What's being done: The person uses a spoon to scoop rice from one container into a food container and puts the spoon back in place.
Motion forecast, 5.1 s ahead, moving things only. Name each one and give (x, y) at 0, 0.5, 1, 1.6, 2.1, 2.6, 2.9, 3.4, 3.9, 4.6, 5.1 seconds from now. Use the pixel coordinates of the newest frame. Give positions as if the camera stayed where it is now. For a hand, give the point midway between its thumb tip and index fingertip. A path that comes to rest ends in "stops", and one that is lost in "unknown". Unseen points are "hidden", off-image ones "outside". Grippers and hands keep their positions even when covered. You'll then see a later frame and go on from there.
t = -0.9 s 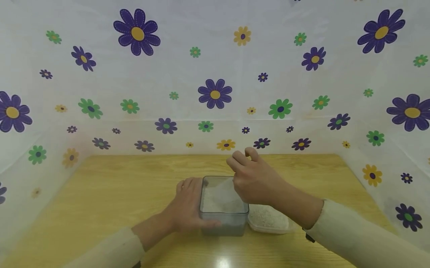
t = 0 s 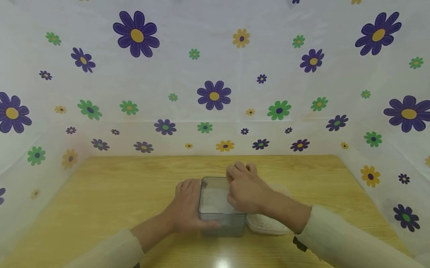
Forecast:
translucent plastic scoop: (220, 199) (221, 200) (227, 194) (252, 179) (279, 188) (284, 195) (272, 177) (238, 181) (219, 195) (218, 198) (220, 201)
right hand: (229, 192) (233, 194) (242, 186) (263, 177) (286, 183) (290, 181) (283, 165) (248, 168) (224, 176) (226, 185) (229, 193)

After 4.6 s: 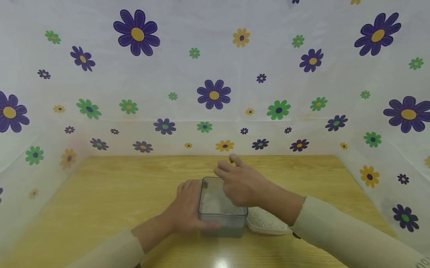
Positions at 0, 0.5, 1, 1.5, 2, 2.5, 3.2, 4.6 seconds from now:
translucent plastic scoop: (218, 198) (220, 201) (221, 200) (226, 195) (231, 192) (252, 178) (288, 191) (282, 187)
right hand: (226, 185) (228, 192) (231, 193) (240, 188) (246, 186) (264, 176) (296, 187) (293, 180)

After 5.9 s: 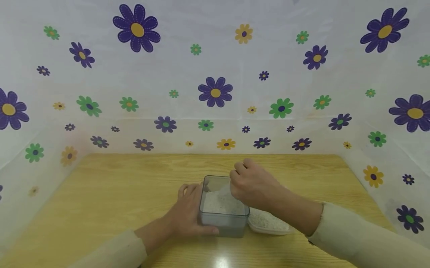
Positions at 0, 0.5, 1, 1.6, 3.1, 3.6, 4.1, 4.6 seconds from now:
translucent plastic scoop: (226, 194) (226, 200) (228, 201) (226, 201) (253, 181) (292, 187) (303, 190) (310, 204)
right hand: (232, 179) (232, 187) (235, 189) (234, 191) (264, 178) (300, 183) (313, 185) (313, 196)

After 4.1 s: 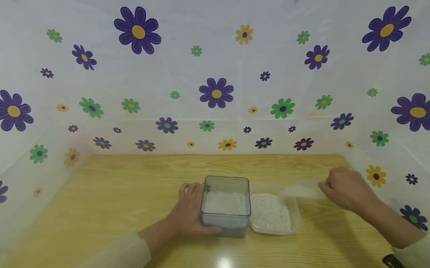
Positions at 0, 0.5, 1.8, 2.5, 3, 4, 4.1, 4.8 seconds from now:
translucent plastic scoop: (304, 190) (312, 205) (224, 202) (225, 198) (241, 181) (280, 189) (278, 192) (274, 184)
right hand: (314, 185) (315, 196) (231, 191) (235, 192) (257, 178) (286, 186) (284, 188) (284, 174)

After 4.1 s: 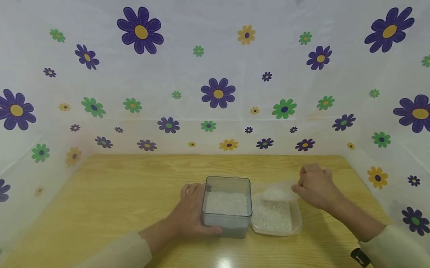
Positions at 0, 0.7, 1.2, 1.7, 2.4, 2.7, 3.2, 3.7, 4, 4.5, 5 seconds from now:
translucent plastic scoop: (280, 192) (276, 185) (237, 188) (226, 196) (227, 202) (226, 203) (226, 203) (223, 203) (220, 202) (224, 197) (237, 184)
right hand: (285, 188) (286, 175) (247, 174) (232, 181) (227, 187) (227, 189) (227, 189) (224, 193) (225, 193) (235, 188) (247, 177)

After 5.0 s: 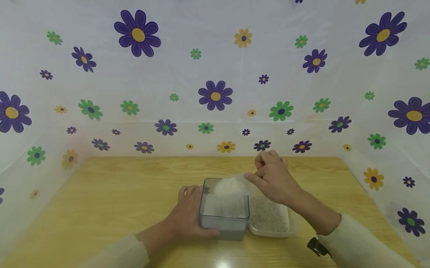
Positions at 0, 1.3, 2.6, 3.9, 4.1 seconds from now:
translucent plastic scoop: (234, 186) (301, 208) (258, 179) (218, 204) (218, 205)
right hand: (245, 179) (303, 198) (268, 172) (221, 195) (221, 198)

